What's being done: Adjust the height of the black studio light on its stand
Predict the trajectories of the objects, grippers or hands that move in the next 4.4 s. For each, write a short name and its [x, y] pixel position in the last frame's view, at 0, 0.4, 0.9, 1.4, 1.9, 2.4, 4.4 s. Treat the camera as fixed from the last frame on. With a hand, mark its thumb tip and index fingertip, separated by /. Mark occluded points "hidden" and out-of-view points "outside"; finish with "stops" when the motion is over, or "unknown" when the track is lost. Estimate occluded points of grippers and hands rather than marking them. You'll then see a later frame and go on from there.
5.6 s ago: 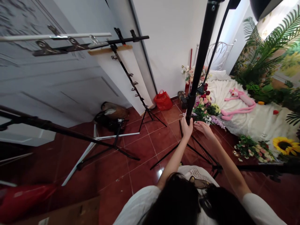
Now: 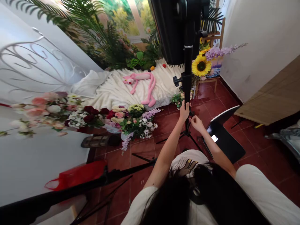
black stand with dome-shaded lamp: [77, 189] [77, 189] [77, 189] [77, 189] [77, 189] [77, 189] [8, 183]
black cylindrical studio light on stand: [187, 78] [187, 78] [187, 78] [187, 79] [187, 79] [187, 80] [181, 113]
right hand: [187, 117]/[193, 120] [188, 109]/[192, 118] [190, 111]/[194, 117] [187, 112]/[195, 115] [187, 109]/[193, 117] [189, 109]/[192, 116] [92, 170]/[111, 163]

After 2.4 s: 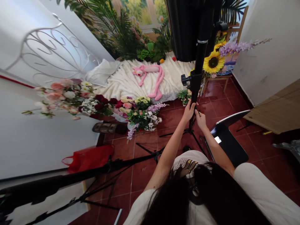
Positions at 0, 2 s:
black stand with dome-shaded lamp: [80, 177] outside
black cylindrical studio light on stand: [197, 78] [186, 114]
left hand: [195, 101]/[197, 103] [72, 184]/[104, 163]
right hand: [195, 110]/[197, 117] [97, 158]/[115, 153]

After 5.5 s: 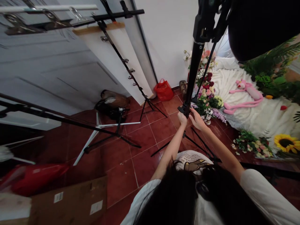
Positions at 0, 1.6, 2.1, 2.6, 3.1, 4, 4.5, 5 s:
black stand with dome-shaded lamp: [191, 81] [193, 82] [193, 81] [192, 86] [185, 97] stops
black cylindrical studio light on stand: [272, 171] [272, 171] [272, 171] [272, 171] [272, 171] outside outside outside
right hand: [188, 115]/[187, 109] [185, 104]/[187, 110] [186, 106]/[189, 108] [192, 115]/[190, 114] [227, 143]/[225, 140] [268, 181]/[259, 178] [268, 173]/[257, 174] [273, 177]/[262, 183]

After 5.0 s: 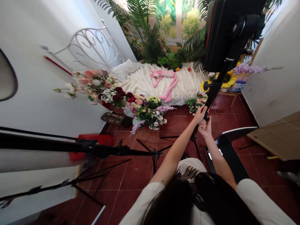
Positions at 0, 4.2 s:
black cylindrical studio light on stand: [217, 83] [210, 98]

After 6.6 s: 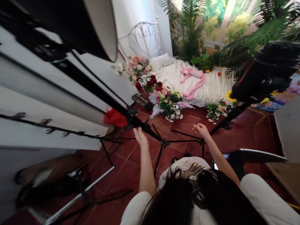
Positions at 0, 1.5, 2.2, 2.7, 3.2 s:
black stand with dome-shaded lamp: [110, 100] [127, 89] [125, 88] [124, 88] [127, 87]
left hand: [139, 127]/[140, 124] [138, 122]/[147, 122] [138, 123]/[147, 121] [139, 120]/[144, 118] [139, 121]/[140, 118]
right hand: [192, 124]/[199, 128] [141, 117]/[148, 120] [142, 118]/[147, 118] [122, 129]/[120, 118] unknown

